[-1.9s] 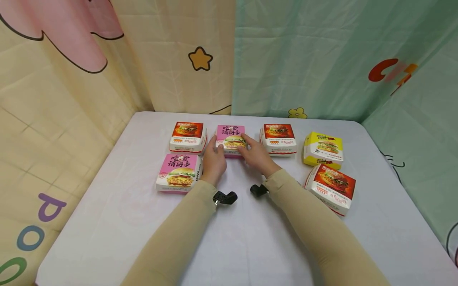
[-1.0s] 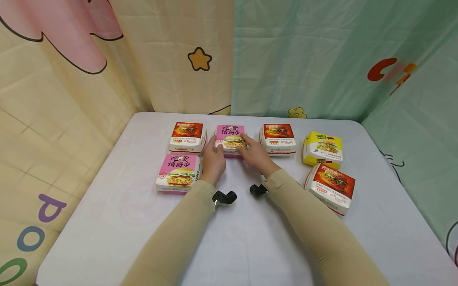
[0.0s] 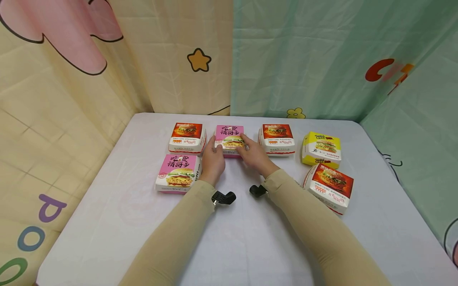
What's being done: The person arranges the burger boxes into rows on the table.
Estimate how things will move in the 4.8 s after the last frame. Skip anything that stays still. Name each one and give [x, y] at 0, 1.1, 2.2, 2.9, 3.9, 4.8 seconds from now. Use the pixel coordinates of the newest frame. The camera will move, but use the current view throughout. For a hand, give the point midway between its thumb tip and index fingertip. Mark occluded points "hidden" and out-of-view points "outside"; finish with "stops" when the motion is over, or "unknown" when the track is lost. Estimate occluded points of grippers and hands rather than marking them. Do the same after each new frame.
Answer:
left hand: [215, 139] [215, 139] [217, 138] [227, 135] [287, 161] [290, 161]

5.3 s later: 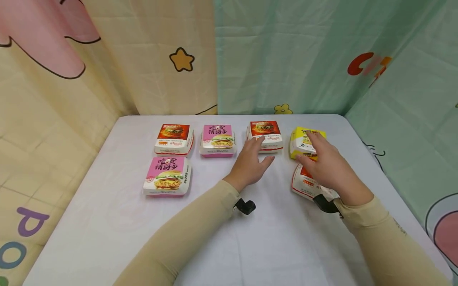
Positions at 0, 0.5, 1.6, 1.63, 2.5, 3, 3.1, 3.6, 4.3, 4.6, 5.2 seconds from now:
red and white burger box: [265, 135] [265, 135] [266, 136] [266, 136] [269, 128] [253, 137] [250, 141] [237, 157] [227, 169] [224, 172] [221, 173]
left hand: [268, 146] [259, 137] [259, 134] [260, 134] [260, 133] [243, 145] [240, 149] [226, 164] [216, 174] [213, 176] [209, 177]
right hand: [300, 143] [284, 129] [275, 134] [274, 135] [276, 132] [264, 145] [262, 148] [250, 162] [239, 172] [236, 174] [233, 174]

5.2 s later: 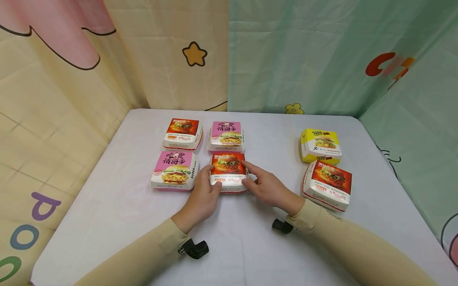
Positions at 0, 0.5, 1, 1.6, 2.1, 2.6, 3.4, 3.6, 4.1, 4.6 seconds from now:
left hand: [216, 174] [215, 173] [214, 174] [215, 173] [215, 173] [214, 172] [214, 172] [215, 172] [226, 170] [256, 169]
right hand: [240, 173] [239, 172] [239, 173] [239, 173] [239, 173] [239, 172] [239, 171] [240, 171] [253, 167] [288, 161]

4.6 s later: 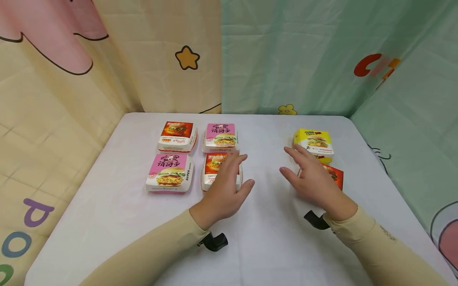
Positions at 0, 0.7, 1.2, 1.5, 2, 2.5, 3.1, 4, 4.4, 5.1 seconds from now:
red and white burger box: [323, 180] [323, 180] [318, 181] [309, 184] [294, 181] [282, 172] [276, 162] [273, 146] [271, 143] [267, 139]
left hand: [249, 169] [283, 170] [292, 175] [293, 179] [286, 179] [273, 171] [268, 160] [262, 146] [259, 142] [257, 139]
right hand: [281, 160] [307, 165] [322, 173] [310, 175] [296, 176] [289, 176] [285, 165] [279, 148] [277, 143] [275, 140]

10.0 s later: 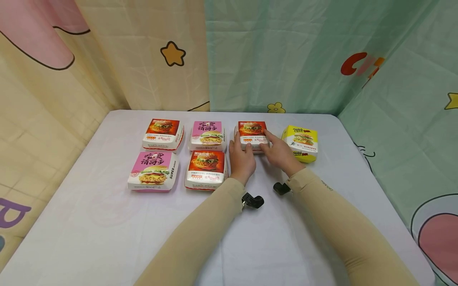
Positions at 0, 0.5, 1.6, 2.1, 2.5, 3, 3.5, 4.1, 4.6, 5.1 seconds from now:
yellow burger box: [301, 142] [301, 142] [299, 143] [300, 144] [302, 144] [304, 156] [293, 169] [266, 179] [263, 179] [263, 177]
left hand: [242, 136] [242, 137] [276, 145] [290, 151] [290, 151] [291, 163] [283, 175] [256, 190] [250, 189] [250, 187]
right hand: [261, 136] [264, 136] [304, 140] [305, 142] [308, 144] [309, 158] [298, 170] [273, 180] [269, 179] [269, 177]

